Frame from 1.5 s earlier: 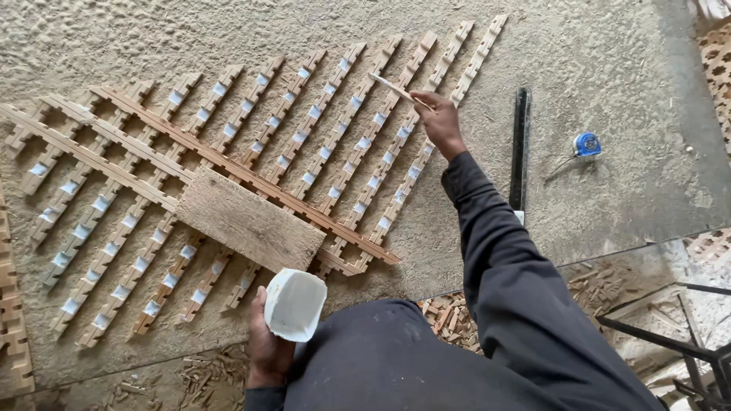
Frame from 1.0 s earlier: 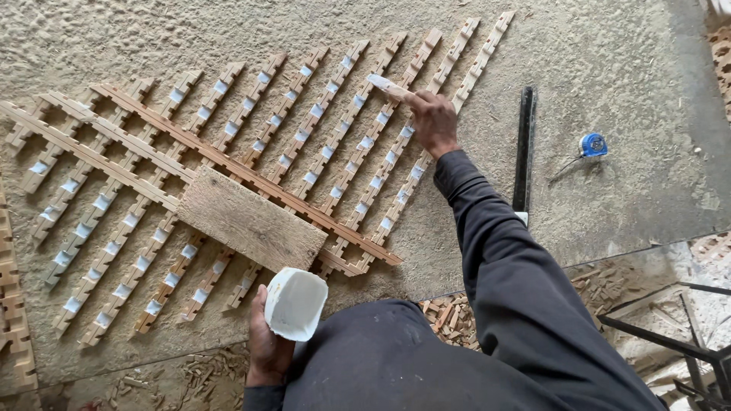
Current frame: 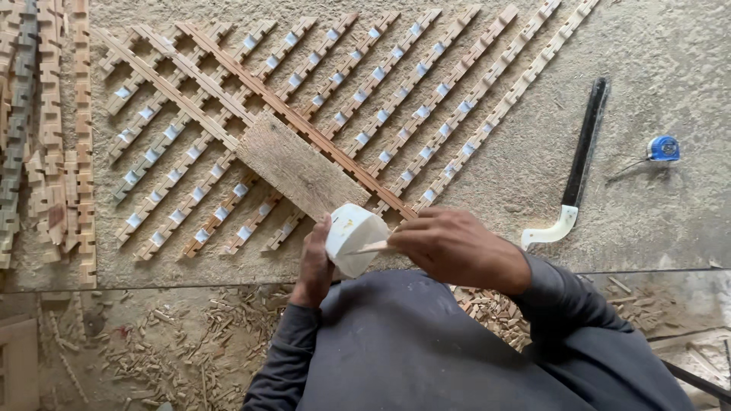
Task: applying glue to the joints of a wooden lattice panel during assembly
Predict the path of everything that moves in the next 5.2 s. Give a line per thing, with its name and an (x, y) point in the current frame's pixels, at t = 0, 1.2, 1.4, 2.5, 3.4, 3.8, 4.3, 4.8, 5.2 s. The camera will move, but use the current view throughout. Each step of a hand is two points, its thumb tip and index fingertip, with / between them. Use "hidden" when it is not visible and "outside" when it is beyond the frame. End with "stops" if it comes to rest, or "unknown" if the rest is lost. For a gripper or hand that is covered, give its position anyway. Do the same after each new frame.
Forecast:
white plastic glue cup: (355, 239) (344, 244) (342, 246) (343, 244) (365, 243) (369, 245) (367, 245) (359, 246) (359, 246)
flat wooden glue stick: (383, 245) (501, 103) (509, 85) (503, 84) (376, 255) (422, 221) (485, 173) (519, 94) (509, 99)
left hand: (329, 212)/(353, 222) (317, 216)/(344, 217) (313, 223)/(336, 214) (312, 221)/(339, 214) (347, 218)/(362, 239) (358, 221)/(368, 243) (352, 212)/(364, 237) (335, 220)/(357, 226) (332, 221)/(355, 229)
right hand: (396, 252)/(393, 256) (523, 114)/(516, 104) (520, 97)/(518, 87) (518, 99)/(512, 95) (399, 258)/(392, 261) (403, 257)/(400, 264) (506, 178)/(490, 162) (530, 105)/(532, 93) (522, 114)/(521, 104)

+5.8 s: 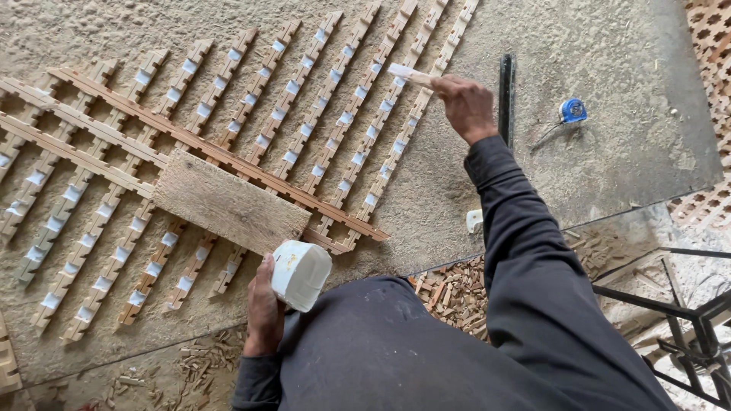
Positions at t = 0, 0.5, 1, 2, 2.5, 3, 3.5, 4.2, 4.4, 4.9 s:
white plastic glue cup: (300, 275) (292, 280) (295, 279) (302, 277) (297, 276) (299, 274) (290, 284) (282, 278) (287, 270) (288, 269)
flat wooden glue stick: (418, 78) (398, 75) (440, 80) (446, 108) (462, 99) (325, 288) (297, 297) (312, 262) (309, 260) (291, 265)
left hand: (264, 257)/(293, 254) (253, 265)/(280, 253) (258, 262)/(282, 255) (266, 258)/(292, 251) (264, 248)/(294, 253) (262, 251)/(295, 247) (252, 263)/(290, 251) (244, 263)/(280, 247) (247, 260)/(277, 245) (254, 252)/(287, 244)
right hand: (436, 89)/(434, 86) (416, 86)/(413, 86) (460, 90)/(457, 79) (460, 119)/(459, 116) (480, 118)/(475, 110) (351, 285)/(337, 282) (309, 303)/(315, 305) (323, 258)/(319, 263) (318, 257)/(333, 275) (300, 255)/(307, 278)

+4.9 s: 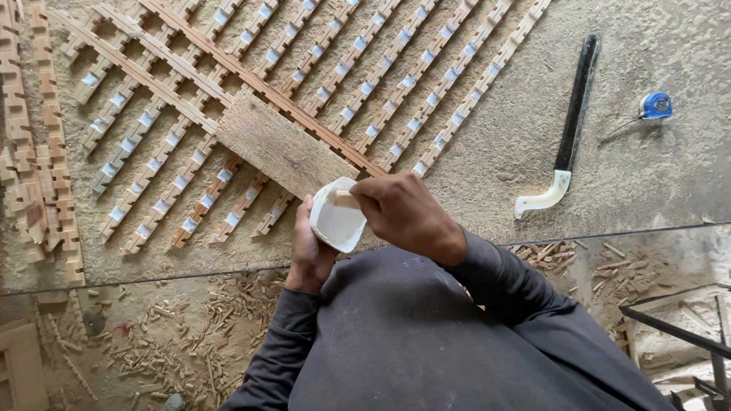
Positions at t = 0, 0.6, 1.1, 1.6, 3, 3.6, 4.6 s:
white plastic glue cup: (338, 215) (334, 223) (324, 217) (328, 225) (336, 215) (358, 206) (366, 214)
flat wooden glue stick: (351, 200) (372, 185) (391, 172) (517, 50) outside (398, 194) (405, 218)
left hand: (309, 192)/(339, 191) (315, 195)/(343, 203) (297, 190)/(330, 188) (304, 202)/(332, 197) (308, 192)/(335, 190) (330, 178)/(360, 179) (336, 181)/(372, 182)
right hand: (361, 192)/(365, 215) (331, 211)/(331, 218) (424, 161)/(399, 149) (534, 73)/(526, 57) (494, 15)/(488, 3) (419, 197)/(405, 197) (413, 204)/(398, 209)

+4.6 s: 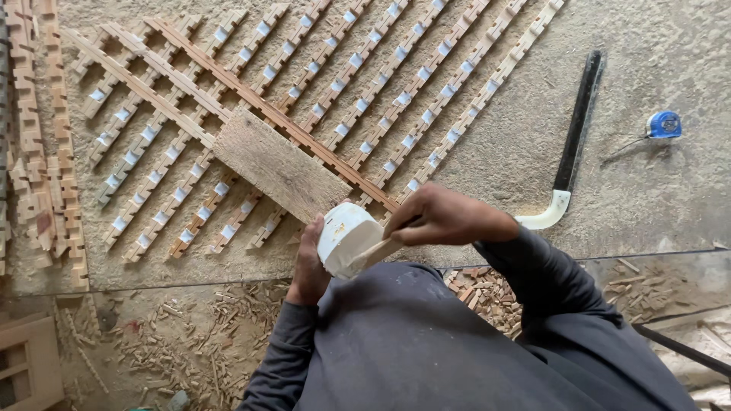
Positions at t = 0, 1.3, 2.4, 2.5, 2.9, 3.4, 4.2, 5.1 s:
white plastic glue cup: (348, 240) (340, 238) (340, 239) (340, 239) (336, 238) (341, 231) (351, 237) (327, 234)
flat wooden glue stick: (384, 248) (487, 45) (489, 37) (489, 38) (502, 13) (386, 216) (364, 255) (524, 61)
left hand: (318, 208)/(356, 207) (309, 211)/(337, 203) (306, 213)/(334, 204) (306, 213)/(335, 202) (302, 214)/(332, 204) (306, 208)/(338, 204) (328, 226)/(344, 204) (292, 215)/(323, 206)
right hand: (392, 234)/(378, 237) (495, 63)/(493, 53) (504, 52)/(498, 43) (502, 56)/(499, 40) (514, 42)/(518, 14) (419, 217)/(404, 215) (380, 272)/(374, 266) (534, 77)/(531, 63)

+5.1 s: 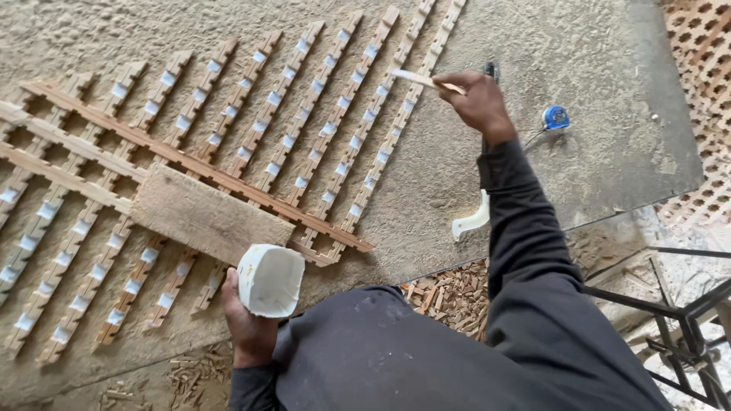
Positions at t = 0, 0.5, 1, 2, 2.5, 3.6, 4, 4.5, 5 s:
white plastic glue cup: (271, 281) (272, 276) (270, 275) (295, 281) (303, 278) (289, 275) (289, 277) (278, 293) (254, 362)
flat wooden glue stick: (426, 81) (416, 74) (427, 74) (309, 295) (340, 298) (442, 98) (439, 99) (421, 129) (281, 219)
left hand: (229, 270)/(261, 252) (231, 264)/(260, 245) (230, 264)/(258, 247) (265, 266)/(293, 282) (276, 260)/(299, 276) (250, 263)/(274, 254) (249, 264)/(275, 250) (237, 285)/(261, 270) (207, 369)/(234, 337)
right hand: (437, 94)/(433, 82) (425, 87)/(427, 79) (444, 89)/(441, 82) (321, 310)/(325, 305) (356, 303)/(359, 303) (452, 110)/(451, 105) (450, 117)/(447, 110) (448, 142)/(443, 127) (286, 252)/(286, 244)

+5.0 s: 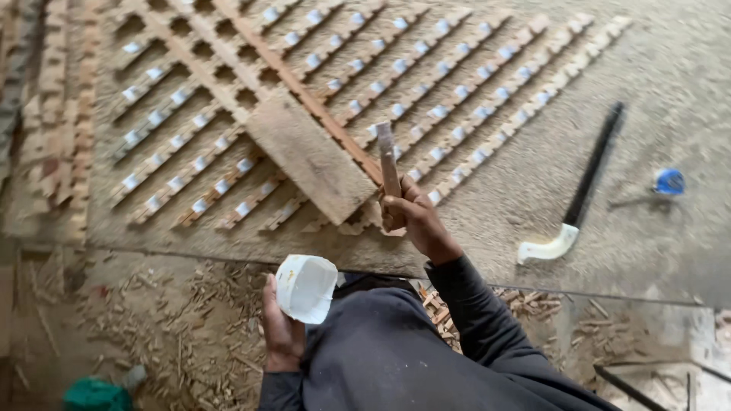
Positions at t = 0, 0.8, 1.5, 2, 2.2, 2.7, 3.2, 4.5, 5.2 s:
white plastic glue cup: (306, 289) (236, 290) (277, 270) (400, 280) (427, 262) (453, 230) (481, 218) (502, 217) (533, 229)
flat wooden glue stick: (389, 169) (329, 170) (348, 176) (568, 204) (579, 200) (644, 230) (728, 194) (553, 236) hidden
black hand saw with white handle: (587, 188) (587, 188) (587, 188) (585, 192) (598, 190) (664, 209) outside outside outside
blue tape measure: (669, 182) (669, 182) (669, 182) (669, 182) (669, 182) (700, 180) outside outside outside
left hand: (268, 277)/(296, 261) (200, 277)/(233, 264) (245, 250)/(273, 241) (371, 265)/(393, 256) (400, 243)/(422, 235) (428, 207)/(453, 207) (461, 191)/(483, 194) (485, 189)/(497, 193) (531, 201)/(531, 223)
right hand: (384, 200)/(384, 194) (320, 195)/(337, 163) (338, 208)/(350, 180) (554, 217)/(577, 222) (567, 219)/(582, 222) (637, 235)/(646, 250) (704, 199)/(703, 220) (566, 242)/(564, 253) (561, 244)/(544, 259)

